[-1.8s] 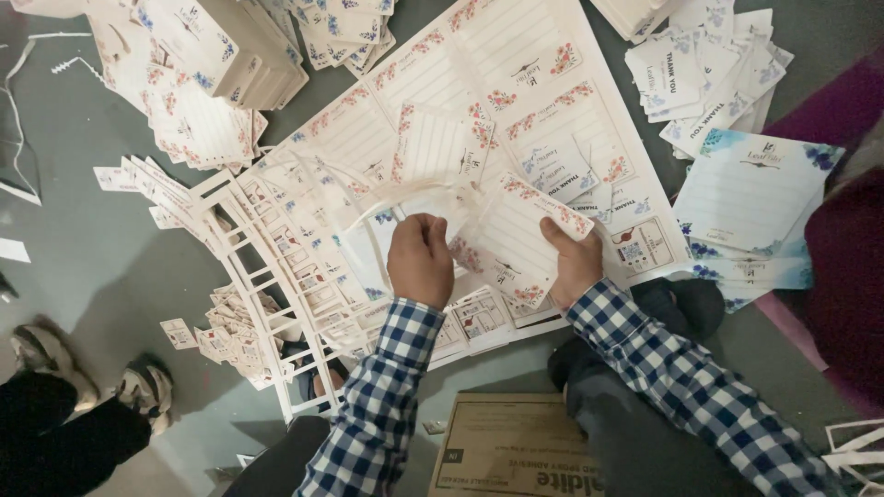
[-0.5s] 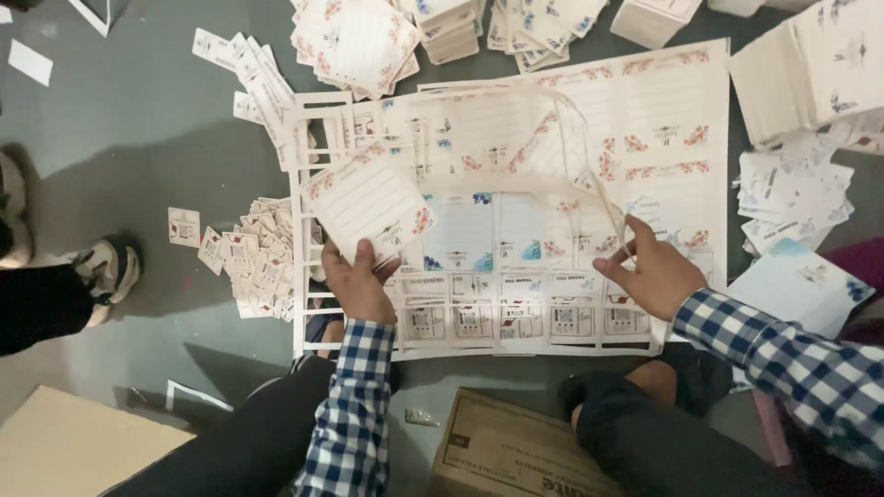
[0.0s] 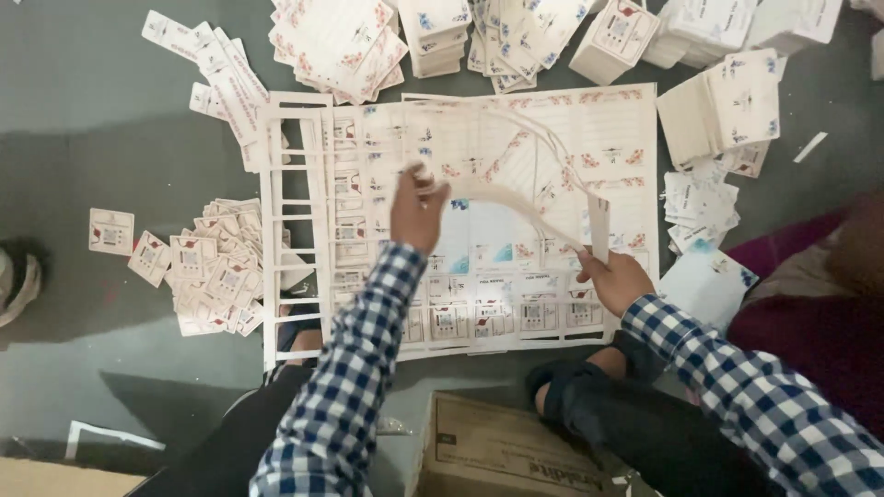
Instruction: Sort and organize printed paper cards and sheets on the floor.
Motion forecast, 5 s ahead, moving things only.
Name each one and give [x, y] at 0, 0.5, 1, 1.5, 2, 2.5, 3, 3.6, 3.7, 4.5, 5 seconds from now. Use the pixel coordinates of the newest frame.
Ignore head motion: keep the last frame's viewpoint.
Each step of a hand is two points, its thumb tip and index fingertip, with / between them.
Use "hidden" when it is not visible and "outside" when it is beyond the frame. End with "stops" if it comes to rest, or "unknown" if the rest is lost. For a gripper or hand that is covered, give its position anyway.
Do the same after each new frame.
white paper cutout frame: [456, 221] [494, 241] [521, 289] [545, 273] [568, 262] [629, 280] [605, 279] [555, 225] [547, 229] [572, 330] [663, 419]
blue floral card: [481, 232] [481, 232] [481, 232] [481, 232] [481, 232] [494, 255] [433, 221] [793, 300] [756, 299] stops
left hand: [441, 181]/[414, 165] [423, 241]/[382, 200] [498, 314]/[447, 256] [514, 315]/[490, 240] [505, 260]/[531, 235] [476, 288]/[499, 275] [434, 257]/[425, 229] [799, 386]/[856, 357] [775, 410]/[814, 369] [466, 338]/[417, 319] [514, 386]/[570, 360]
right hand: [582, 249]/[582, 264] [623, 285]/[601, 300] [655, 342]/[619, 336] [669, 347]/[632, 348] [669, 351]/[637, 362] [741, 332]/[700, 340] [705, 323]/[680, 318] [628, 306]/[648, 293] [637, 310]/[657, 297] [787, 401]/[750, 374] outside

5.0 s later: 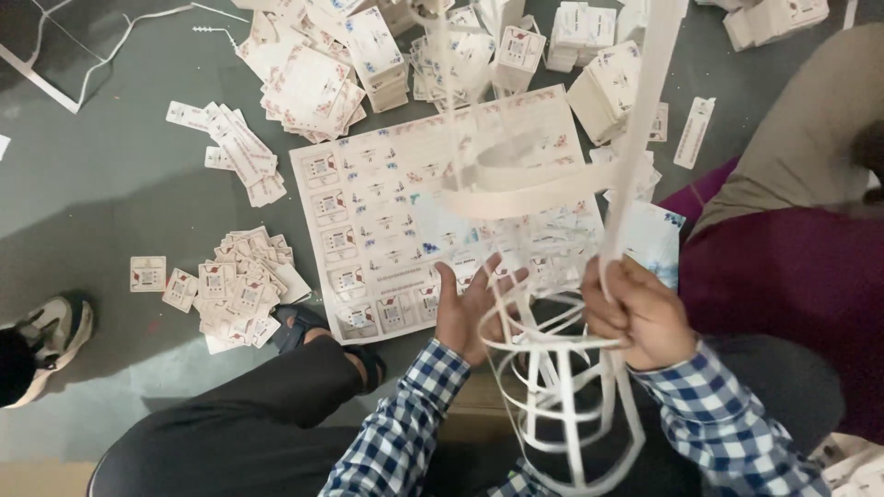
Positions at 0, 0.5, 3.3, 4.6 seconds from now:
white paper cutout frame: [539, 255] [471, 259] hidden hidden
left hand: [440, 266]/[491, 265] [501, 276]/[492, 245] [504, 327]/[494, 309] [487, 195]/[439, 159]
right hand: [616, 262]/[593, 277] [511, 315]/[512, 274] [797, 339]/[798, 322] [625, 168]/[635, 168]

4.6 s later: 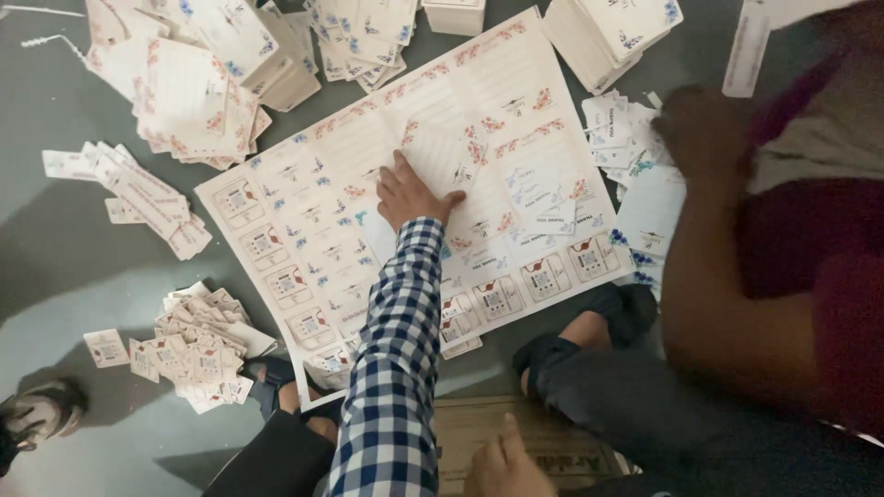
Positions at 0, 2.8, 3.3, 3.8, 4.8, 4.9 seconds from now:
pink floral lined card: [442, 152] [217, 101] stops
left hand: [462, 195]/[390, 157] [567, 232]/[585, 163] [569, 226]/[575, 190] [576, 244]/[588, 229] [503, 327]/[517, 302] [495, 330]/[511, 304]

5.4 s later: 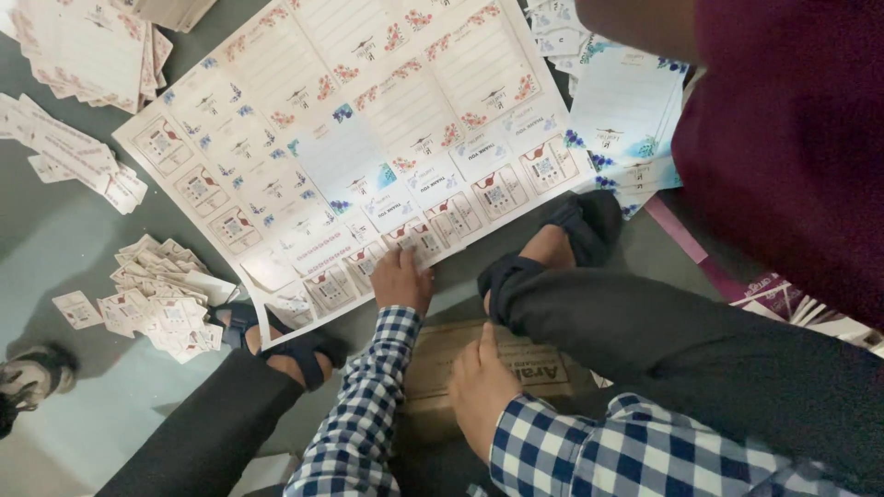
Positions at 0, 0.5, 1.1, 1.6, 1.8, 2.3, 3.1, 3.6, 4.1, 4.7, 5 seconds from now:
large die-cut printed card sheet: [352, 145] [355, 158] [346, 157] [347, 162] [337, 166] [337, 177] [354, 166] [364, 181] [366, 164] [371, 173] [387, 184]
pink floral lined card: [407, 121] [407, 121] [407, 121] [407, 121] [407, 121] [407, 121] [397, 118] [285, 172] [308, 200] [371, 211] [383, 218]
left hand: [429, 271]/[415, 243] [412, 280]/[406, 267] [386, 290]/[389, 267] [371, 301]/[374, 279] [386, 311]/[388, 290] [350, 344]/[353, 315] [396, 160]/[366, 71] [258, 183]/[217, 176] [257, 230]/[245, 213] [332, 232]/[330, 220] [338, 237]/[336, 229]
right hand: [472, 410]/[467, 376] [469, 395]/[469, 361] [444, 344]/[456, 309] [476, 224]/[501, 202] [511, 197]/[549, 157] [502, 184]/[537, 155] [517, 175]/[512, 175] [527, 177]/[524, 184] [512, 160]/[528, 159] [516, 218]/[517, 227] [539, 232]/[584, 195]

